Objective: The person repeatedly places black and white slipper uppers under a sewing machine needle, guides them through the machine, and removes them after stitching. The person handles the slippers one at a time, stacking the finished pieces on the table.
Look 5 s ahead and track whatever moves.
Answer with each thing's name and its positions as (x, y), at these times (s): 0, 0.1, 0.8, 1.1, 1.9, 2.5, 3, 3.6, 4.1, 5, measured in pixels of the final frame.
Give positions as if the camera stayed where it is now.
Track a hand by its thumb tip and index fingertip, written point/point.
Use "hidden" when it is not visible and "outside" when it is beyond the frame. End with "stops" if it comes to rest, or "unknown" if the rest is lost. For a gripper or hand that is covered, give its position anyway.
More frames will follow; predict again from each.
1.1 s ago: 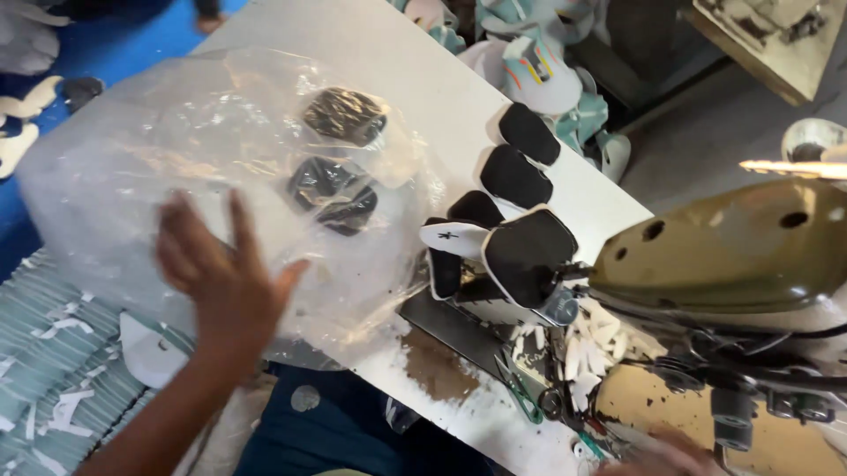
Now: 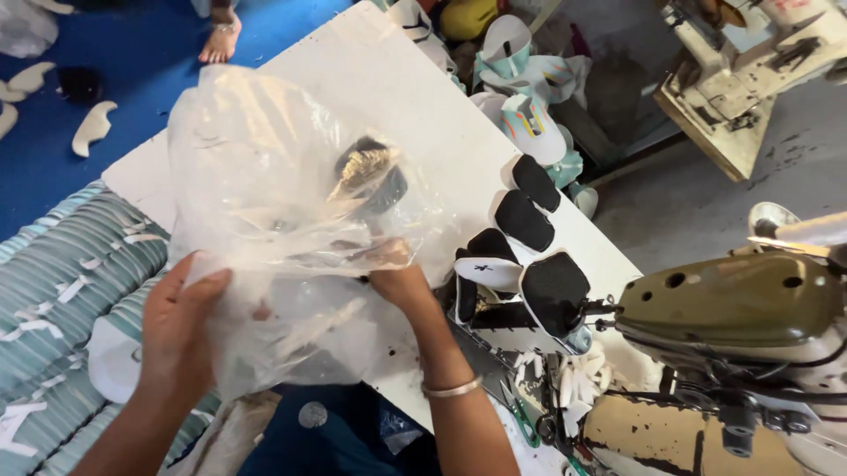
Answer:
clear plastic bag: (288, 231) (291, 236) (289, 257) (283, 266) (295, 236) (314, 243) (315, 274) (366, 366) (332, 358) outside
bunch of black and white slipper uppers: (360, 205) (362, 212) (345, 242) (331, 267) (374, 269) (381, 256) (389, 272) (414, 298) (380, 371) (369, 233)
left hand: (226, 280)/(240, 259) (224, 275)/(240, 256) (233, 253)/(249, 239) (237, 249)/(197, 236) (316, 259)/(296, 220) (355, 250)/(342, 223) (377, 268)/(370, 255) (416, 324)/(414, 329) (348, 199)/(356, 203) (354, 264)/(324, 207)
right hand: (355, 265)/(340, 249) (368, 254)/(352, 235) (305, 289)/(343, 212) (336, 290)/(359, 241) (402, 279)/(417, 243) (426, 274)/(437, 241) (425, 276)/(433, 243) (408, 309)/(403, 284) (404, 368)/(395, 356) (366, 249)/(436, 200)

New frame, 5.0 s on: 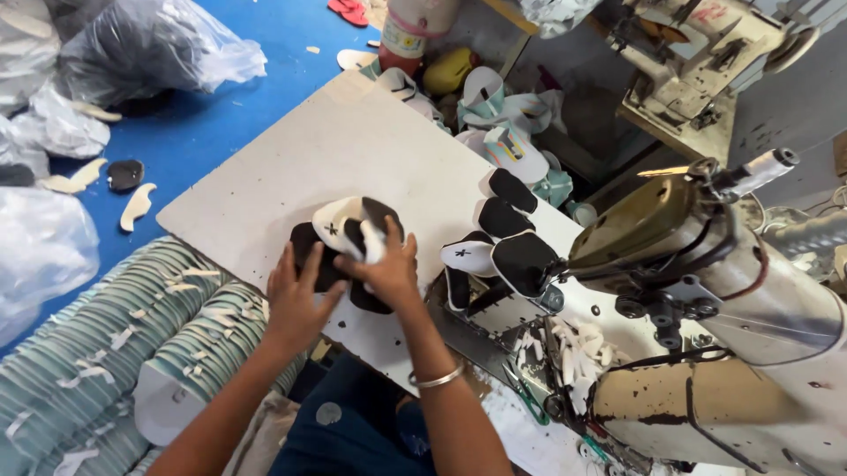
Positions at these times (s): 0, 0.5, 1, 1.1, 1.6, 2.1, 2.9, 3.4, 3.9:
bunch of black and white slipper uppers: (341, 254) (328, 252) (330, 240) stops
black slipper upper with white edge: (381, 218) (428, 220) (431, 232) (426, 235) (423, 320) (450, 376) (455, 384) (469, 440) (460, 407)
left hand: (335, 284)/(303, 241) (313, 263)/(290, 218) (357, 319)/(358, 286) (357, 317)/(355, 282) (408, 366)/(400, 318) (445, 368)/(450, 338) (460, 403)/(461, 366) (464, 463)/(476, 414) (464, 437)/(474, 394)
right hand: (342, 268)/(397, 220) (376, 301)/(389, 257) (416, 259)/(440, 237) (423, 263)/(435, 252) (446, 368)/(450, 351) (471, 415)/(474, 387) (471, 434)/(481, 410) (539, 412)/(541, 409) (484, 446)/(490, 434)

